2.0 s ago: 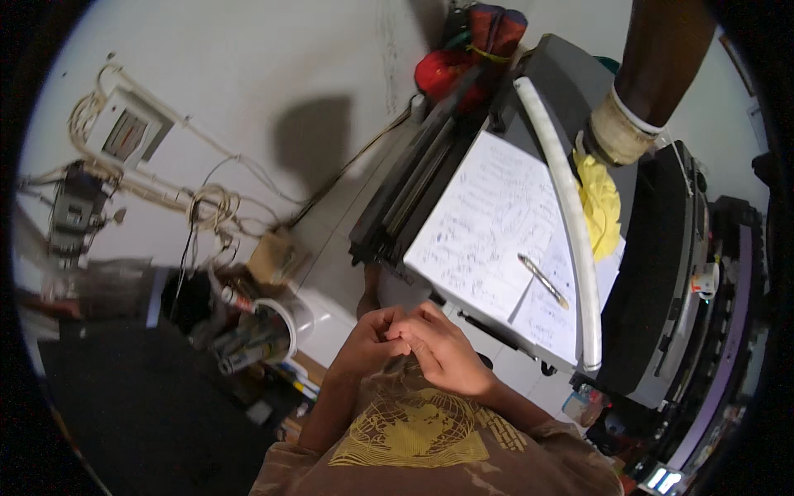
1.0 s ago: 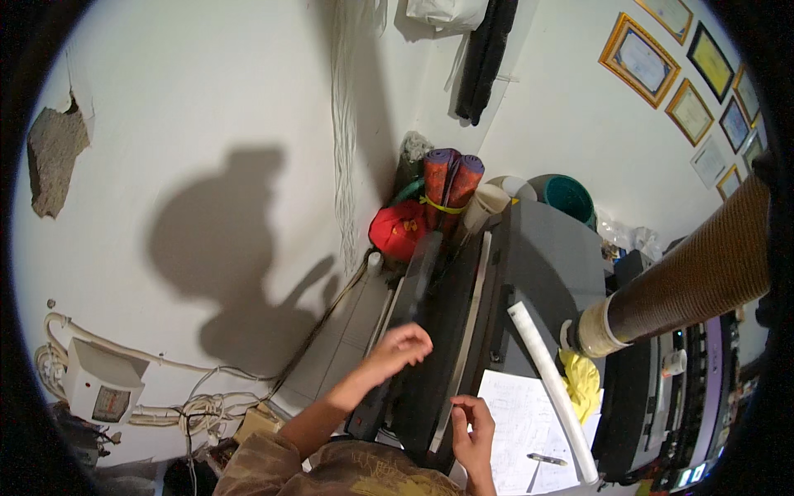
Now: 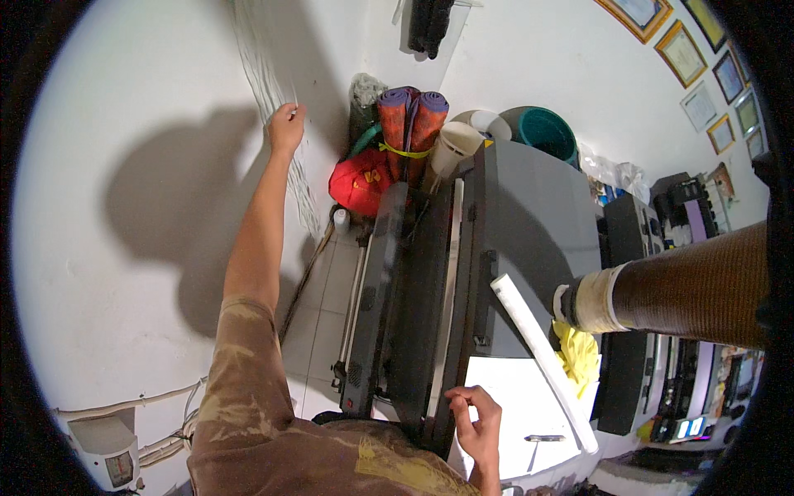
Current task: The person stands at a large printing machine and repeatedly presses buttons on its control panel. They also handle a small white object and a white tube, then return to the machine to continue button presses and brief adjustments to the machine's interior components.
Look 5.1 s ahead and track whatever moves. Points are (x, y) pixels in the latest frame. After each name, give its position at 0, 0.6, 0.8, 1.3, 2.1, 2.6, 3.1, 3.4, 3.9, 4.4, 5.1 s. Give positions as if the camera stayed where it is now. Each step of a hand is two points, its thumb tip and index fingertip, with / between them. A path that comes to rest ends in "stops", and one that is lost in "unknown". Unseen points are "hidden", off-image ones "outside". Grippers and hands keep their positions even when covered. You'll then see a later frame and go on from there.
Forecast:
thin white plastic strip: (288, 130) (316, 307) (303, 326) (446, 384) (534, 477) (578, 448) (591, 448) (590, 451) (590, 452) (588, 453) (583, 447)
left hand: (303, 110)/(299, 108) (311, 387)/(307, 389) (320, 389)/(327, 393) (350, 426)/(351, 432) (297, 472)/(293, 471) (586, 460)/(585, 453) (593, 444)/(596, 439) (590, 440)/(595, 431) (591, 439)/(597, 432) (591, 441)/(596, 435) (599, 449)/(604, 443)
right hand: (457, 394)/(451, 394) (430, 414)/(425, 410) (391, 416)/(388, 411) (576, 429)/(560, 447) (669, 446)/(659, 446) (594, 459)/(587, 463) (602, 461)/(595, 465) (601, 459)/(596, 465) (601, 461)/(597, 467) (598, 463)/(596, 467) (595, 460)/(589, 462)

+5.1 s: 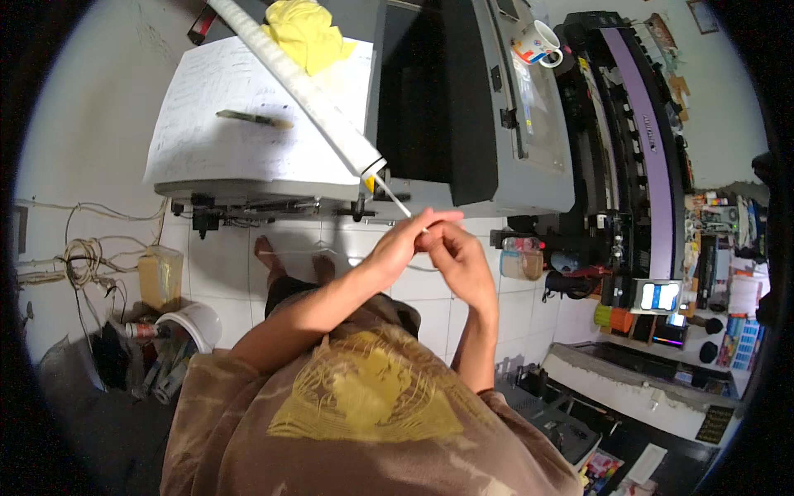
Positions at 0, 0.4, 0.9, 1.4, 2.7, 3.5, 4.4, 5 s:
white tube: (298, 84) (298, 84) (298, 84) (292, 72) hidden (357, 253) stops
thin white plastic strip: (407, 213) (411, 204) (428, 217) (385, 238) (423, 214) (419, 303) (374, 259) (475, 247)
left hand: (429, 209)/(457, 218) (430, 206)/(456, 216) (413, 190)/(437, 198) (334, 246)/(360, 244) (429, 260)/(435, 284) (350, 277)/(339, 289) (348, 289)/(334, 296) (361, 280)/(362, 230)
right hand: (430, 236)/(425, 244) (434, 236)/(430, 250) (444, 240)/(443, 254) (355, 184)/(386, 143) (408, 280)/(398, 286) (600, 316)/(588, 322) (410, 227)/(394, 238) (479, 255)/(465, 292)

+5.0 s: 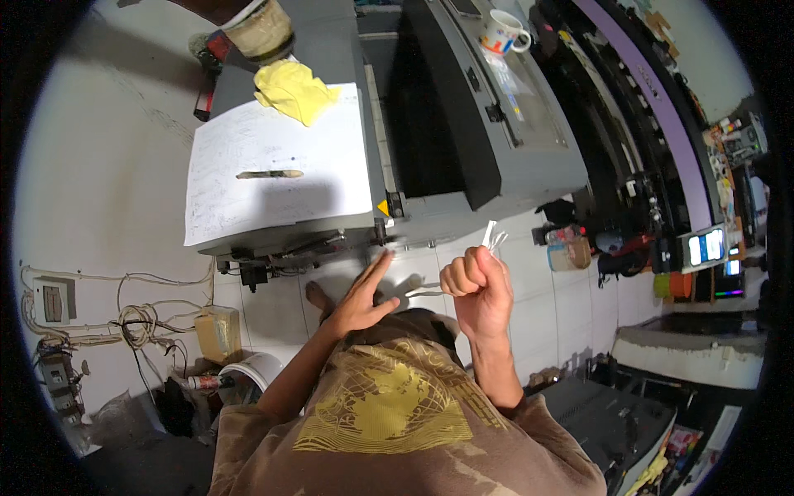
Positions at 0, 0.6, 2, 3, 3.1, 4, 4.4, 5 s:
white tube: (378, 269) (378, 269) (378, 269) (378, 269) (378, 269) (378, 269) (361, 283) (289, 274)
thin white plastic strip: (489, 242) (501, 249) (514, 201) (486, 196) (485, 199) (484, 242) (473, 240) (151, 282)
left hand: (398, 299)/(391, 253) (492, 238)/(497, 260) (511, 209)/(506, 216) (480, 221)/(481, 225) (478, 226)/(477, 232) (441, 219)/(419, 249) (441, 244)/(448, 269) (58, 279)/(79, 303)
right hand: (486, 247)/(483, 286) (599, 196)/(589, 241) (520, 208)/(516, 183) (495, 214)/(489, 199) (492, 213)/(488, 208) (509, 242)/(514, 259) (398, 296)/(392, 253) (359, 299)/(369, 279)

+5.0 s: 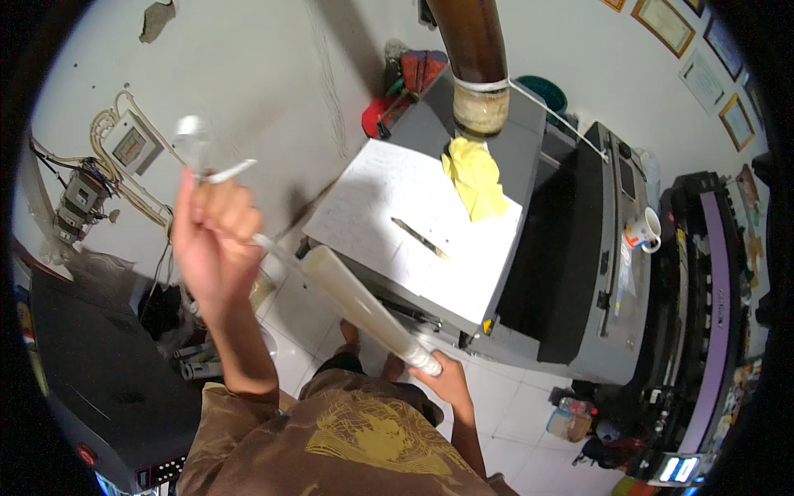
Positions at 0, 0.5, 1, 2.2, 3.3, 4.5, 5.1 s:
white tube: (368, 314) (293, 232) (285, 26) outside outside hidden hidden
thin white plastic strip: (254, 236) (239, 215) (211, 139) hidden hidden hidden hidden
left hand: (183, 176)/(194, 221) (158, 188)/(199, 148) (199, 151)/(215, 139) (278, 137)/(300, 128) (279, 360)/(268, 341) outside outside
right hand: (410, 370)/(426, 360) (369, 346)/(377, 323) (300, 123)/(316, 126) (315, 65)/(321, 65) (261, 377)/(244, 369) outside outside

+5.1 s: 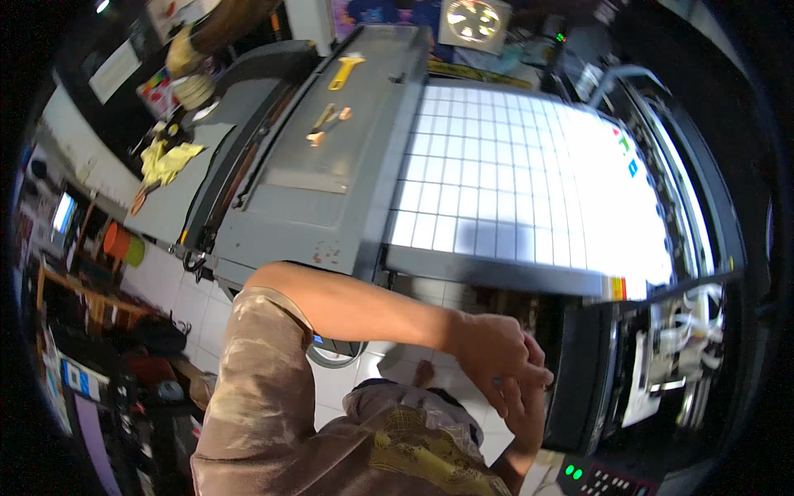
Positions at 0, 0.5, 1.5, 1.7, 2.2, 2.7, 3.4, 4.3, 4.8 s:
left hand: (497, 415)/(543, 380) (530, 398)/(547, 342) (439, 360)/(481, 345) (447, 365)/(491, 344) (449, 366)/(486, 348) (458, 344)/(493, 321) (449, 347)/(490, 334) (485, 369)/(490, 326) (518, 328)/(517, 325)
right hand: (506, 373)/(524, 335) (511, 347)/(514, 324) (427, 373)/(456, 326) (431, 372)/(460, 331) (437, 375)/(455, 335) (452, 322)/(464, 298) (448, 334)/(456, 312) (444, 331)/(456, 309) (538, 343)/(537, 325)

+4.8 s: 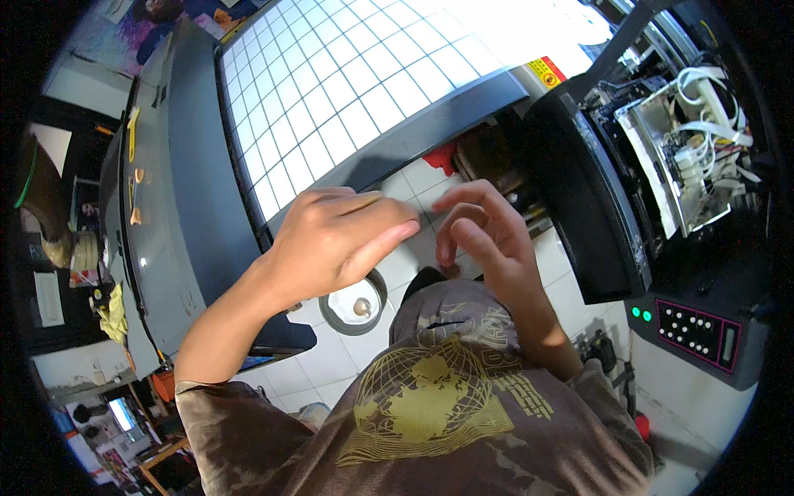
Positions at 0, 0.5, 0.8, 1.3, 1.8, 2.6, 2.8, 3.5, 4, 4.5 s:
left hand: (404, 230)/(401, 224) (408, 253)/(403, 242) (408, 255)/(402, 249) (409, 263)/(403, 259) (404, 269)/(382, 273) (393, 276)/(376, 278) (394, 280)/(384, 279) (403, 276)/(413, 275) (416, 280)/(420, 284) (406, 279)/(404, 285)
right hand: (449, 228)/(438, 201) (427, 271)/(451, 232) (424, 272)/(445, 233) (423, 274)/(440, 240) (423, 274)/(426, 251) (419, 280)/(413, 258) (420, 282)/(413, 263) (422, 282)/(412, 264) (425, 285)/(416, 277) (426, 284)/(419, 289)

